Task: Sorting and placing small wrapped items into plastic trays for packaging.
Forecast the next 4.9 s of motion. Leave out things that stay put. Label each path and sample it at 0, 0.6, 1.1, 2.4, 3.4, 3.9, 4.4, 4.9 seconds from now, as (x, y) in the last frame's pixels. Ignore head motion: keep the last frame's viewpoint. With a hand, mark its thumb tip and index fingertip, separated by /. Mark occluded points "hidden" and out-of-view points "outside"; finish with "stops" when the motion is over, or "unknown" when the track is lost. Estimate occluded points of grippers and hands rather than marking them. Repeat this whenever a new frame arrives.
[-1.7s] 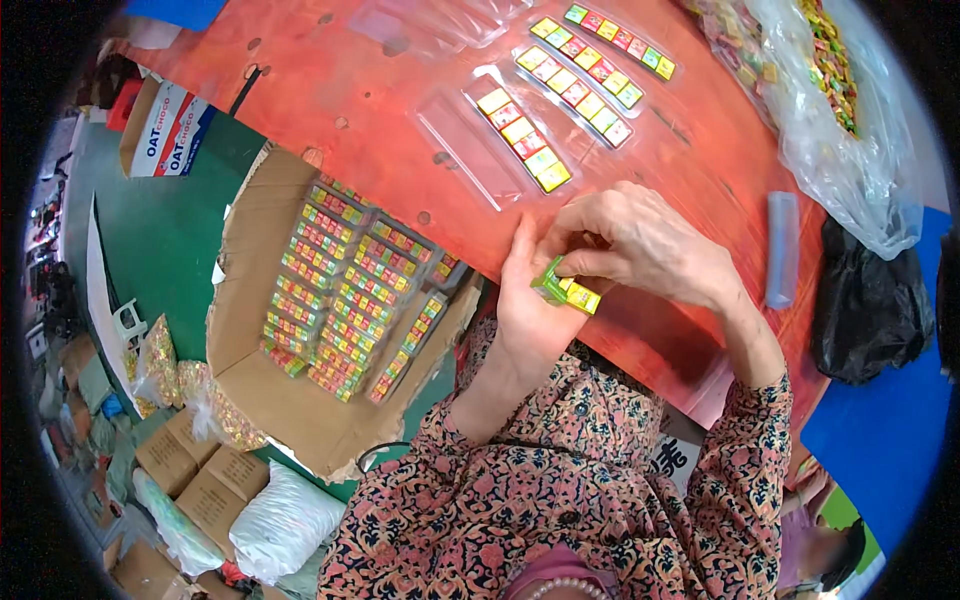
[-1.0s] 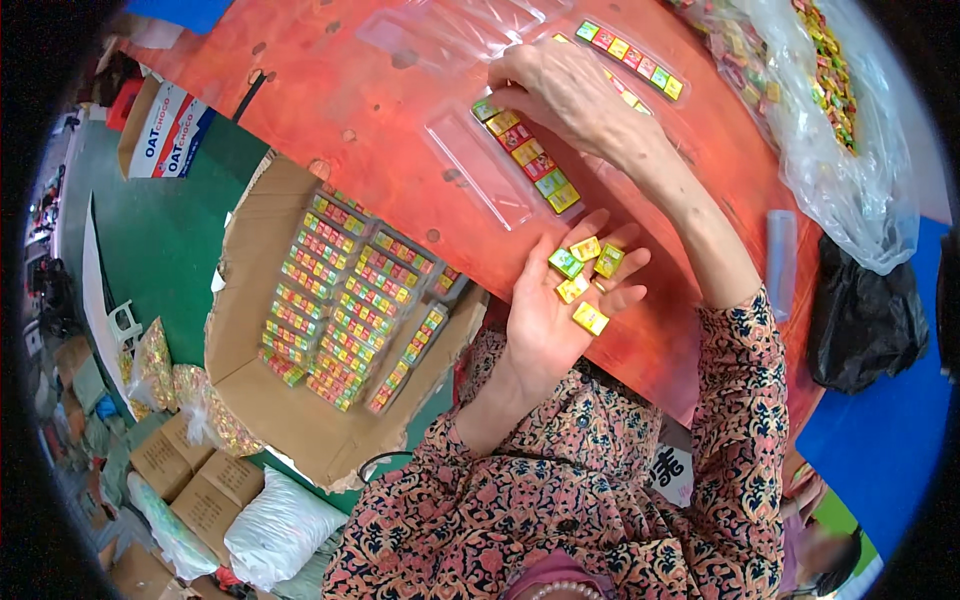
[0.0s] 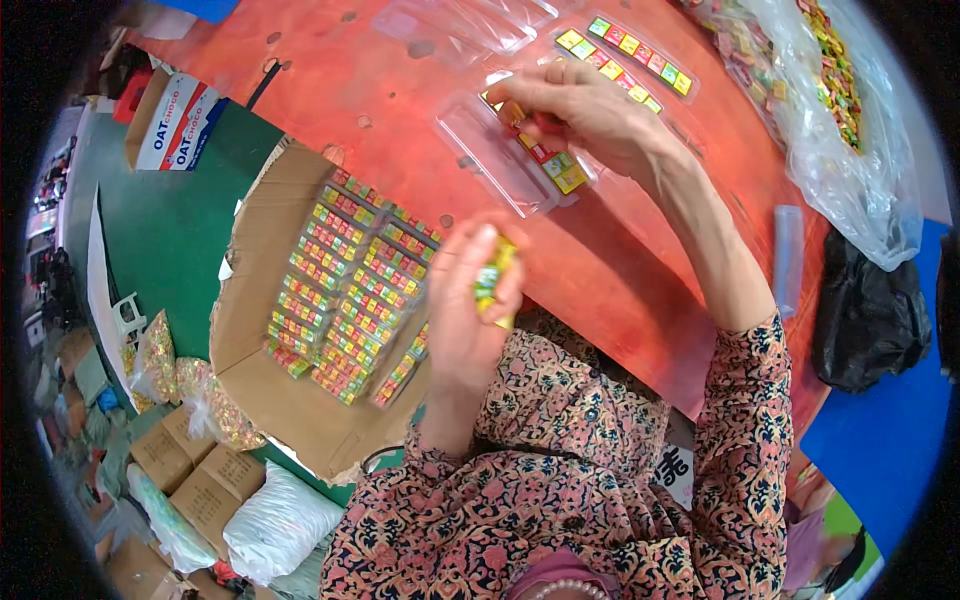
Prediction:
handful of wrapped candies: (492, 279) (447, 226) (420, 221) (456, 208) (464, 204) stops
red wrapped candy: hidden hidden (516, 151) hidden (493, 161) stops
red wrapped candy: hidden hidden (571, 162) hidden hidden (534, 154) (472, 142) (463, 144)
left hand: (482, 231)/(498, 219) (439, 183)/(452, 171) (384, 181)/(430, 165) (432, 171)/(460, 163) (448, 172)/(470, 169) stops
right hand: (499, 88)/(493, 111) (463, 150)/(466, 133) (525, 110)/(498, 117) (506, 173)/(496, 154) (509, 166)/(520, 164) (542, 129)/(524, 112) (487, 133)/(484, 117) (484, 135)/(475, 123)

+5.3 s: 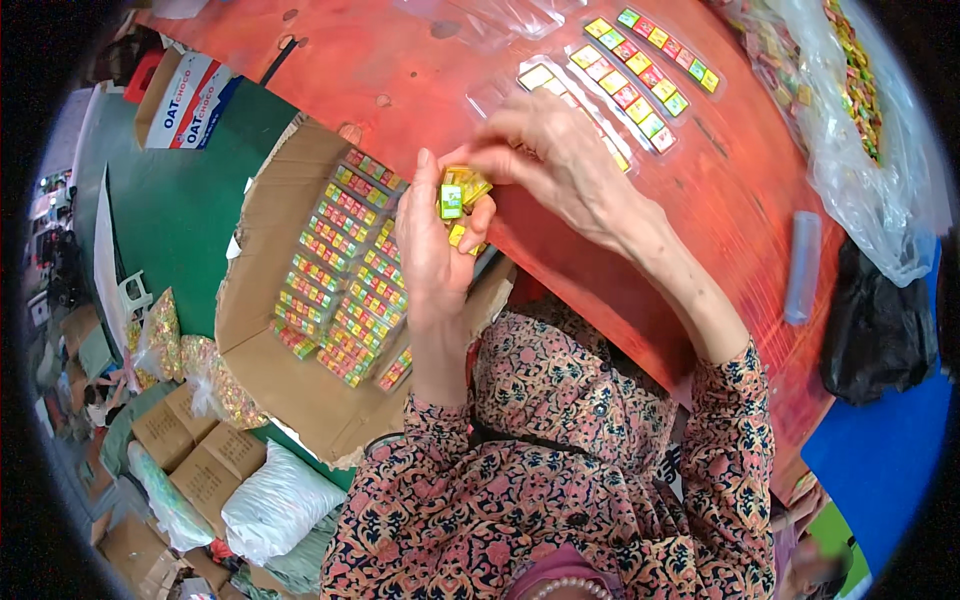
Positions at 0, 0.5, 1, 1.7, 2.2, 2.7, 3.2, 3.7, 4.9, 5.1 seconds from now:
handful of wrapped candies: (459, 201) (472, 193) (485, 189) (505, 183) (479, 180) (456, 177) (451, 156) (497, 174) (484, 183) (519, 173)
yellow wrapped candy: (474, 183) (505, 99) hidden hidden (507, 117) stops
green wrapped candy: (451, 201) (472, 189) hidden hidden hidden (456, 175) (446, 133) hidden hidden hidden
left hand: (420, 152)/(476, 150) (444, 141)/(485, 137) (485, 126)/(507, 126) (459, 131)/(510, 131) (462, 133)/(476, 126) (435, 131)/(465, 128) (396, 130)/(430, 101) (442, 133)/(464, 111) (466, 140)/(481, 129) (494, 133)/(508, 121)
right hand: (496, 150)/(491, 138) (515, 123)/(514, 106) (531, 115)/(529, 103) (504, 140)/(502, 138) (540, 63)/(532, 53) (502, 90)/(493, 82) (491, 141)/(478, 126) (504, 137)/(479, 115) (512, 79)/(512, 76) (528, 93)/(529, 91)

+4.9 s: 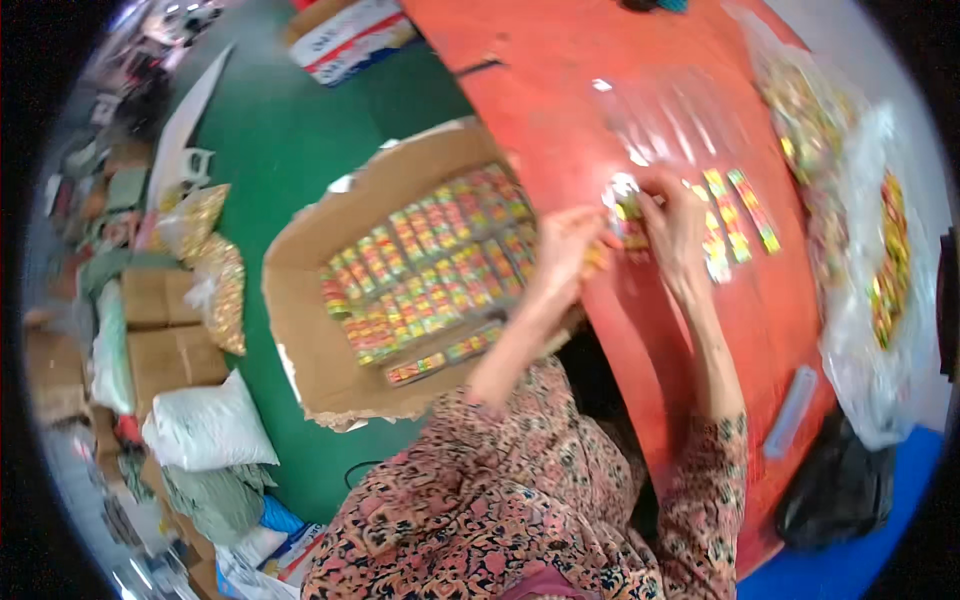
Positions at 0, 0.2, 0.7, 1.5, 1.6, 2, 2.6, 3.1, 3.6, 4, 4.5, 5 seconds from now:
handful of wrapped candies: (595, 255) (620, 261) (621, 252) (629, 250) (605, 239) (596, 240) (575, 253) (586, 235) (595, 219) (603, 206) (602, 210) (595, 201)
yellow wrapped candy: hidden hidden hidden hidden hidden (594, 261) (682, 297) (658, 279) (656, 281) (645, 280) stops
left hand: (600, 219)/(611, 217) (618, 225)/(630, 221) (616, 215)/(627, 214) (625, 211)/(636, 217) (604, 206)/(619, 209) (567, 202)/(613, 195) (577, 219)/(595, 219) (616, 202)/(614, 193) (620, 204)/(619, 193) (621, 208)/(619, 197) (620, 210)/(619, 201) (615, 199)/(617, 194)
right hand: (648, 193)/(648, 191) (654, 209)/(654, 207) (646, 206)/(646, 200) (654, 208)/(652, 205) (656, 218)/(652, 217) (610, 261)/(619, 238) (679, 302)/(685, 292) (663, 286)/(667, 277) (659, 288)/(667, 276) (654, 299)/(654, 290) (657, 292)/(665, 285) (655, 294)/(665, 289)

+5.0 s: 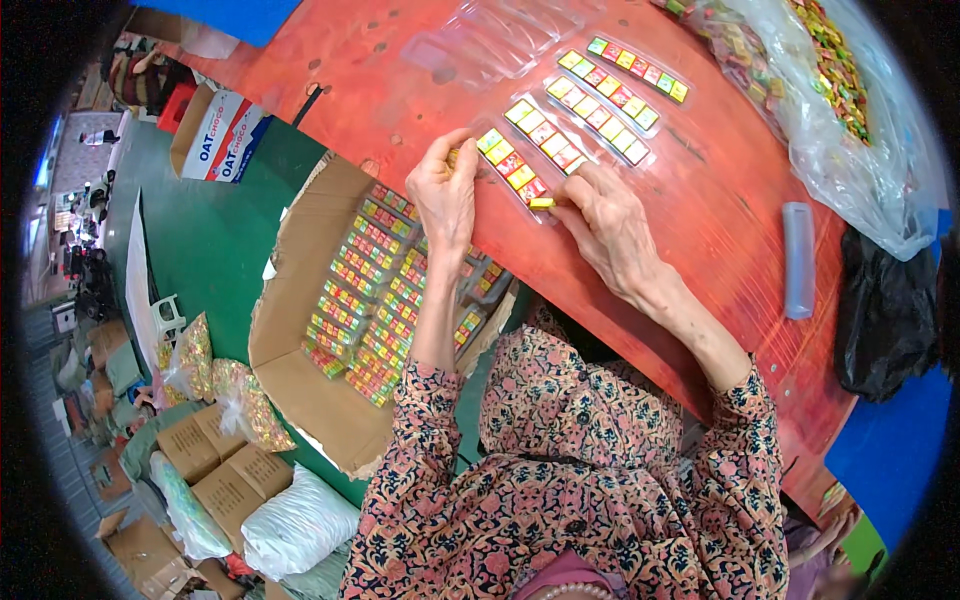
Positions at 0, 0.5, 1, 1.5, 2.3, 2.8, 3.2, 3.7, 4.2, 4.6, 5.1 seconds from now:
handful of wrapped candies: (453, 156) (471, 204) (504, 238) (489, 244) (481, 245) (487, 244) (485, 242) (483, 249) (504, 242) (516, 235) (525, 235)
clear plastic bag of candies: (835, 93) (835, 93) (835, 93) (835, 93) (830, 89) (836, 97) (850, 107) (817, 90) stops
left hand: (469, 141)/(473, 135) (414, 168)/(484, 156) (484, 218)/(504, 203) (476, 220)/(497, 217) (464, 218)/(486, 215) (473, 219)/(492, 215) (473, 217)/(490, 213) (472, 222)/(489, 219) (490, 215)/(515, 217) (499, 210)/(525, 210) (505, 213)/(512, 201)
right hand: (564, 209)/(569, 199) (569, 198)/(573, 193) (665, 154)/(665, 141) (818, 89)/(820, 80) (785, 84)/(788, 74) (857, 91)/(851, 90) (791, 88)/(784, 90) (808, 86)/(813, 77) (814, 78)/(814, 69) (839, 74)/(842, 65) (568, 194)/(572, 191)

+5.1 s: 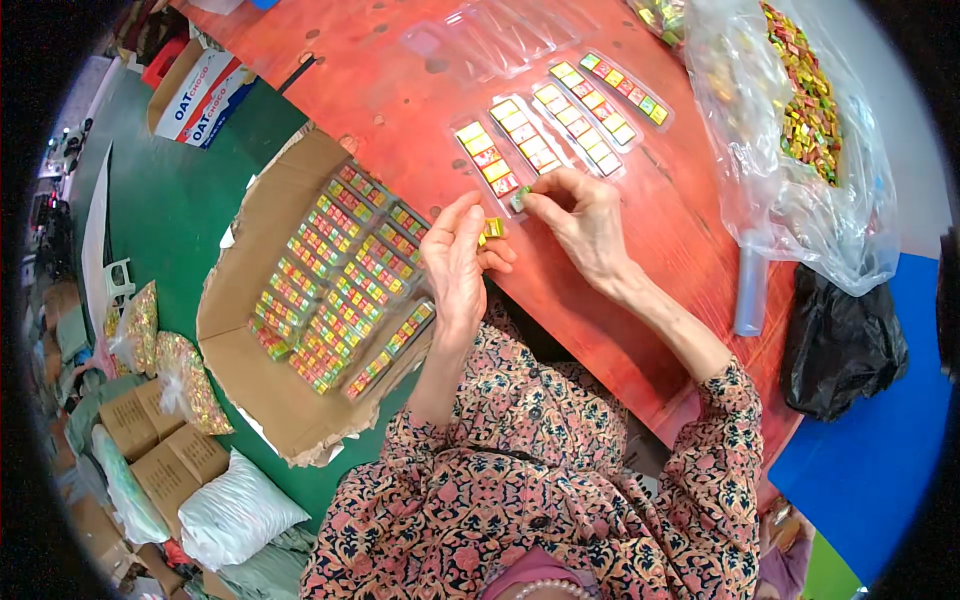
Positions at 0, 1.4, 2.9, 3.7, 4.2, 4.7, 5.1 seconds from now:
yellow wrapped candy: hidden hidden hidden hidden (551, 197) (517, 204) (518, 216)
right hand: (536, 197)/(540, 194) (535, 230)/(527, 212) (829, 173)/(829, 166) (809, 137)/(810, 133) (567, 194)/(565, 186) (532, 201)/(527, 193) (528, 210)/(528, 203)

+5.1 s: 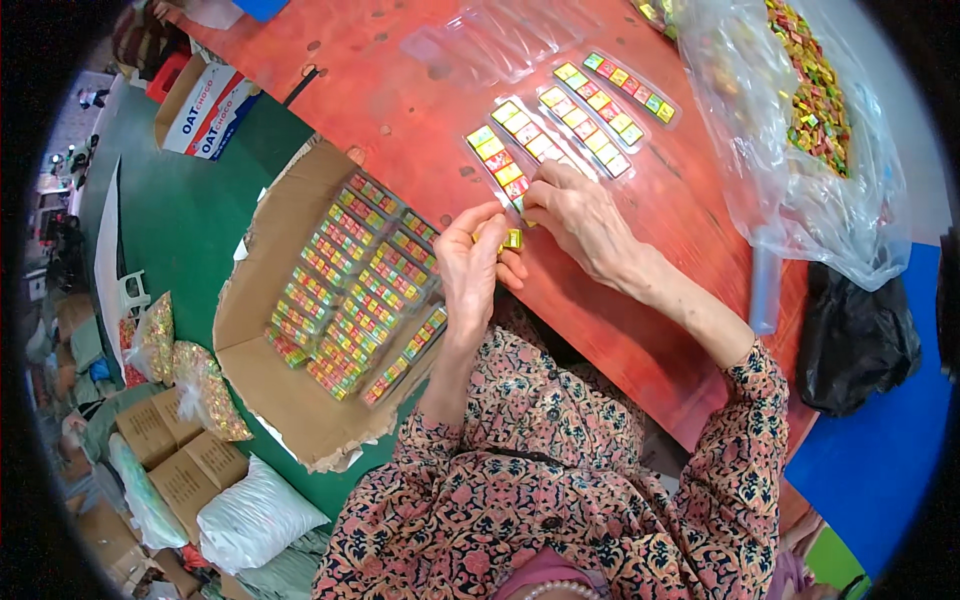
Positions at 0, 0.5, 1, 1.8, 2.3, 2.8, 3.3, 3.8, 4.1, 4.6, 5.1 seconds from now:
handful of wrapped candies: (510, 240) (508, 238) (509, 239) (500, 235) (478, 199) (477, 139) hidden hidden hidden hidden hidden
clear plastic bag of candies: (798, 123) (798, 123) (798, 123) (798, 123) (798, 123) (798, 123) (798, 123) (798, 123) (798, 123) (798, 123) (767, 99)
yellow wrapped candy: (530, 219) (531, 220) (535, 221) (562, 189) (570, 190) (580, 191) (590, 192) stops
yellow wrapped candy: hidden hidden hidden hidden (496, 189) (497, 120) (584, 15) (567, 28) (570, 29) (590, 12) (590, 12)
yellow wrapped candy: hidden hidden hidden hidden (467, 216) (466, 147) outside outside (549, 2) outside outside
left hand: (499, 214)/(508, 208) (496, 213)/(506, 207) (496, 214)/(505, 208) (493, 210)/(501, 202) (450, 171)/(489, 169) (467, 112)/(492, 102) outside (545, 3)/outside (542, 3)/outside outside (700, 48)/(740, 42)
right hand: (539, 213)/(540, 206) (540, 214)/(535, 206) (548, 215)/(545, 211) (571, 221)/(568, 207) (582, 205)/(584, 198) (516, 133)/(516, 112) (587, 18)/(597, 11) (573, 29)/(572, 22) (578, 33)/(575, 26) (613, 20)/outside (694, 71)/(705, 41)

